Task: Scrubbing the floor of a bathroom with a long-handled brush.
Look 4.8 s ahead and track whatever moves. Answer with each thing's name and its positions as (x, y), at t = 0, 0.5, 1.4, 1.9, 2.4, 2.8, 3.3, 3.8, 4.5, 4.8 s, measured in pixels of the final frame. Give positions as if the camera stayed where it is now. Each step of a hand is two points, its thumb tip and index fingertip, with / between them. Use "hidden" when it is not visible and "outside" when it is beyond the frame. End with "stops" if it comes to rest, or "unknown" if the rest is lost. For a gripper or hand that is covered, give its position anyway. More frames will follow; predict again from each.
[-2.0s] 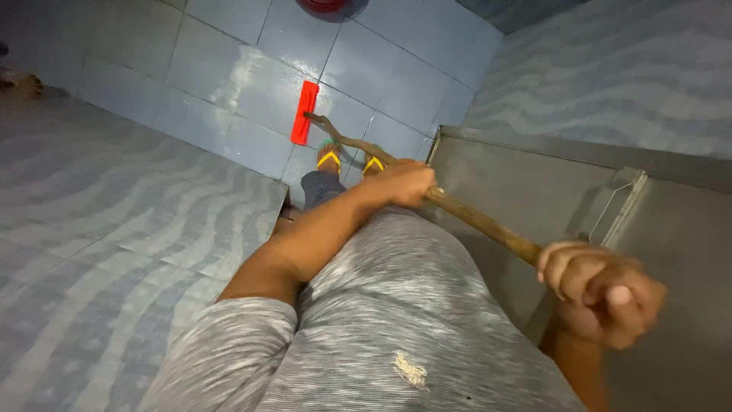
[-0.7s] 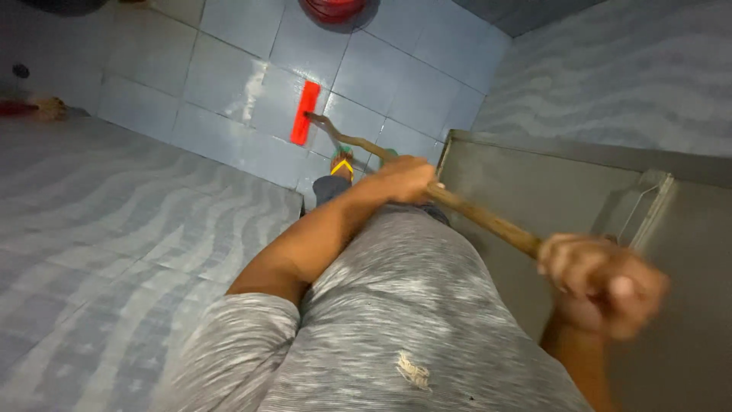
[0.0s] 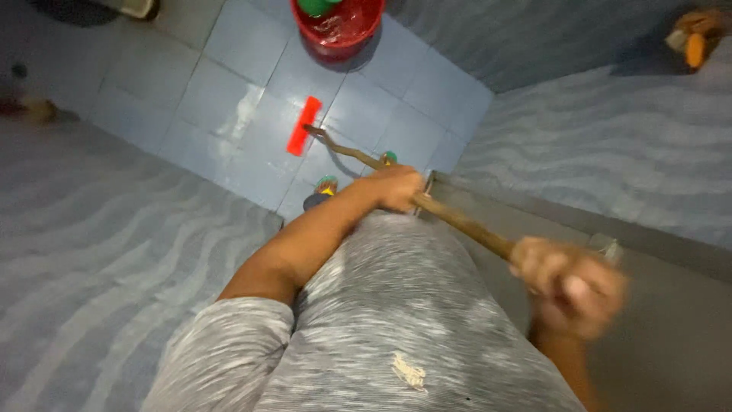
red floor brush with long wooden handle: (361, 157) (369, 146) (355, 121) (368, 131) (366, 137) (335, 116) (349, 122) (372, 139) (363, 129) (370, 134)
left hand: (411, 204)/(409, 200) (421, 194)/(418, 191) (406, 169)/(405, 162) (413, 183)/(417, 174) (418, 188)/(420, 181) (383, 165)/(387, 158) (398, 173)/(396, 166) (425, 189)/(427, 186) (409, 178)/(408, 172) (421, 185)/(415, 180)
right hand: (575, 283)/(561, 297) (608, 274)/(597, 293) (559, 237)/(537, 244) (599, 253)/(580, 261) (603, 258)/(591, 278) (529, 217)/(521, 236) (562, 240)/(559, 251) (603, 275)/(589, 285) (573, 265)/(569, 277) (612, 271)/(590, 286)

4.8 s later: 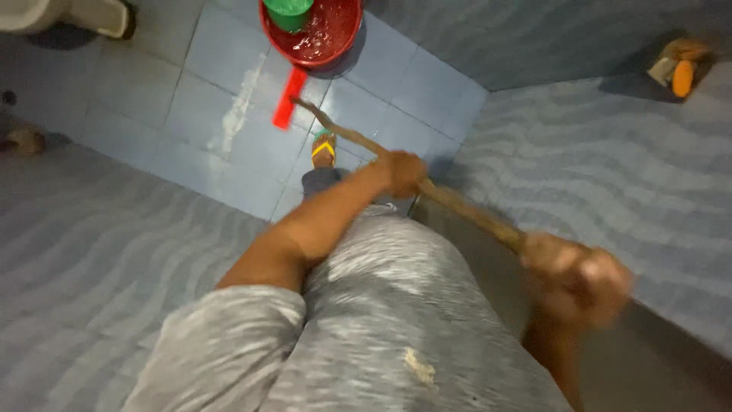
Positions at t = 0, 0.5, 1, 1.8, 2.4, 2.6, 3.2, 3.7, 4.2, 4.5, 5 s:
red floor brush with long wooden handle: (361, 140) (336, 132) (371, 139) (365, 139) (354, 145) (337, 129) (338, 130) (358, 146) (351, 133) (318, 95) (329, 100)
left hand: (415, 191)/(409, 186) (380, 187)/(378, 178) (414, 195)/(413, 187) (411, 193)/(422, 181) (408, 190)/(405, 181) (379, 186)/(387, 175) (380, 184)/(388, 173) (409, 189)/(408, 187) (403, 177)/(402, 174) (371, 139)/(369, 135) (401, 134)/(394, 140)
right hand: (602, 272)/(582, 287) (522, 240)/(513, 256) (606, 276)/(587, 289) (566, 264)/(558, 281) (573, 256)/(558, 280) (552, 251)/(545, 263) (537, 240)/(531, 261) (570, 255)/(557, 267) (562, 247)/(558, 266) (491, 188)/(488, 208) (500, 197)/(501, 220)

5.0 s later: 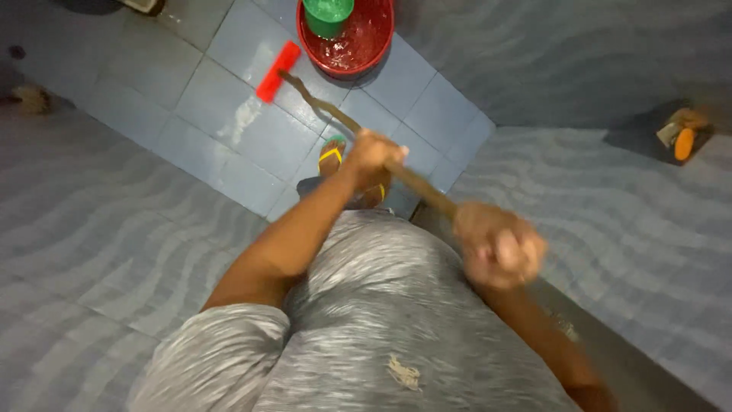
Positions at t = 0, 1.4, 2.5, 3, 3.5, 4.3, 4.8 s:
red floor brush with long wooden handle: (340, 116) (306, 95) (345, 130) (368, 158) (371, 149) (374, 154) (383, 164)
left hand: (403, 155)/(395, 159) (388, 135)/(383, 137) (408, 172)/(402, 173) (427, 205)/(425, 202) (437, 200)/(434, 196) (432, 202)/(434, 196) (448, 207)/(439, 207)
right hand: (500, 236)/(498, 257) (456, 202)/(471, 225) (491, 246)/(483, 261) (540, 291)/(534, 307) (550, 285)/(542, 290) (551, 289)/(549, 300) (577, 297)/(570, 315)

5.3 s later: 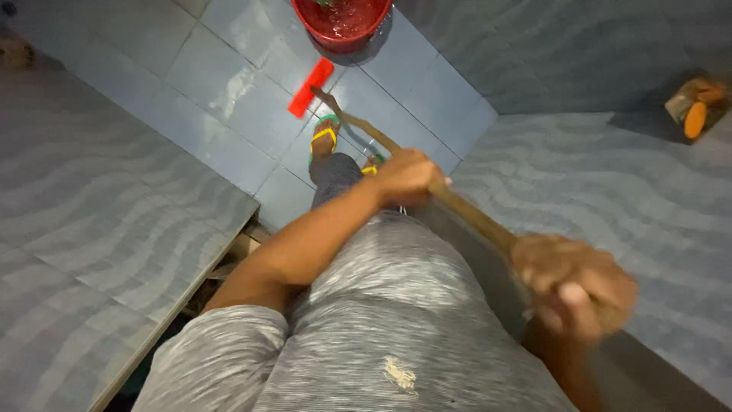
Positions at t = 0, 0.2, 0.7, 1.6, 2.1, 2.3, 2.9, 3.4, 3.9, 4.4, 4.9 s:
red floor brush with long wooden handle: (376, 136) (373, 132) (380, 144) (345, 106) (362, 111) (362, 113) (357, 103) (339, 87) (347, 97) (375, 129) (382, 140)
left hand: (436, 191)/(438, 188) (432, 186)/(430, 184) (436, 198)/(437, 195) (406, 166)/(406, 161) (419, 165)/(417, 163) (423, 168)/(418, 166) (411, 164)/(412, 156) (407, 136)/(392, 140) (400, 157)/(398, 155) (425, 185)/(430, 180) (448, 191)/(435, 196)
right hand: (573, 284)/(561, 307) (550, 282)/(535, 288) (579, 305)/(569, 319) (513, 229)/(498, 249) (522, 243)/(514, 262) (544, 254)/(534, 276) (519, 236)/(511, 256) (494, 217)/(487, 239) (483, 223)/(478, 231) (551, 269)/(545, 282) (569, 284)/(563, 303)

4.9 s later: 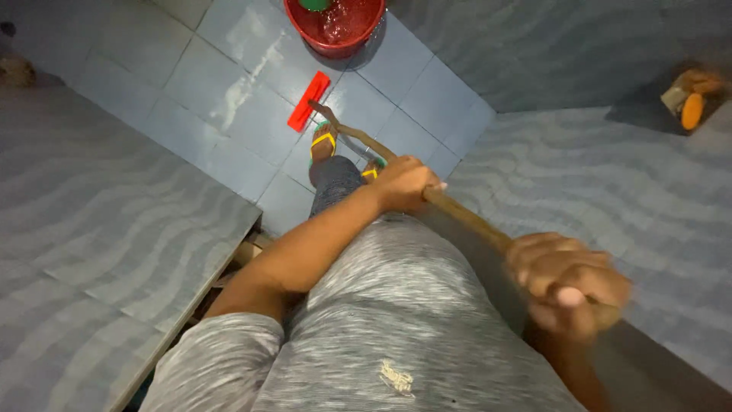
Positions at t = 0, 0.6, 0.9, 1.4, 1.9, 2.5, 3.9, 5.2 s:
red floor brush with long wooden handle: (373, 144) (371, 139) (342, 106) (330, 100) (347, 111) (351, 112) (365, 125) (401, 136)
left hand: (443, 192)/(431, 197) (443, 190)/(431, 193) (406, 160)/(399, 159) (398, 149)/(384, 151) (412, 162)/(399, 164) (408, 172)/(418, 163) (427, 178)/(411, 176) (452, 191)/(457, 187)
right hand: (563, 284)/(558, 303) (549, 294)/(552, 308) (503, 230)/(491, 247) (473, 223)/(458, 234) (504, 248)/(499, 248) (516, 245)/(509, 260) (533, 262)/(525, 278) (602, 281)/(589, 294)

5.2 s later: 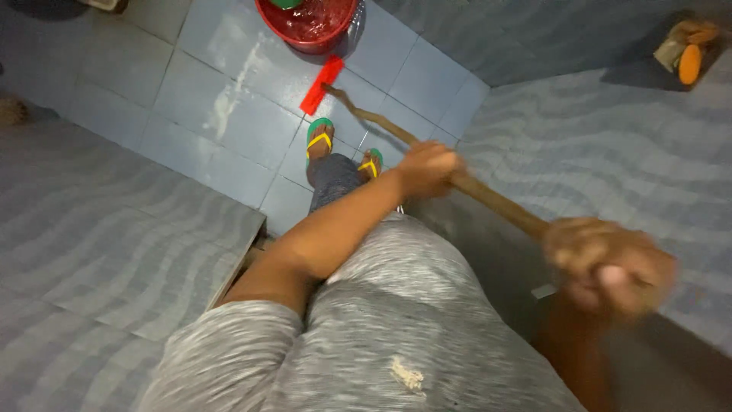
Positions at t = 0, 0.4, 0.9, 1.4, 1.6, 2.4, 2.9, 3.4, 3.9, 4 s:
red floor brush with long wooden handle: (392, 128) (380, 136) (338, 114) (342, 118) (349, 129) (349, 133) (340, 119) (336, 116) (334, 113) (327, 109)
left hand: (452, 180)/(457, 176) (430, 191)/(450, 176) (408, 155)/(397, 159) (389, 171)/(399, 167) (405, 182)/(411, 174) (412, 176)/(395, 178) (396, 170)/(393, 162) (401, 155)/(393, 156) (390, 164)/(392, 156) (388, 161)/(391, 152)
right hand: (605, 262)/(593, 276) (586, 296)/(584, 304) (514, 237)/(507, 255) (498, 243)/(497, 259) (527, 264)/(531, 281) (514, 260)/(510, 279) (483, 243)/(471, 257) (500, 218)/(498, 238) (491, 243)/(493, 264) (478, 225)/(481, 249)

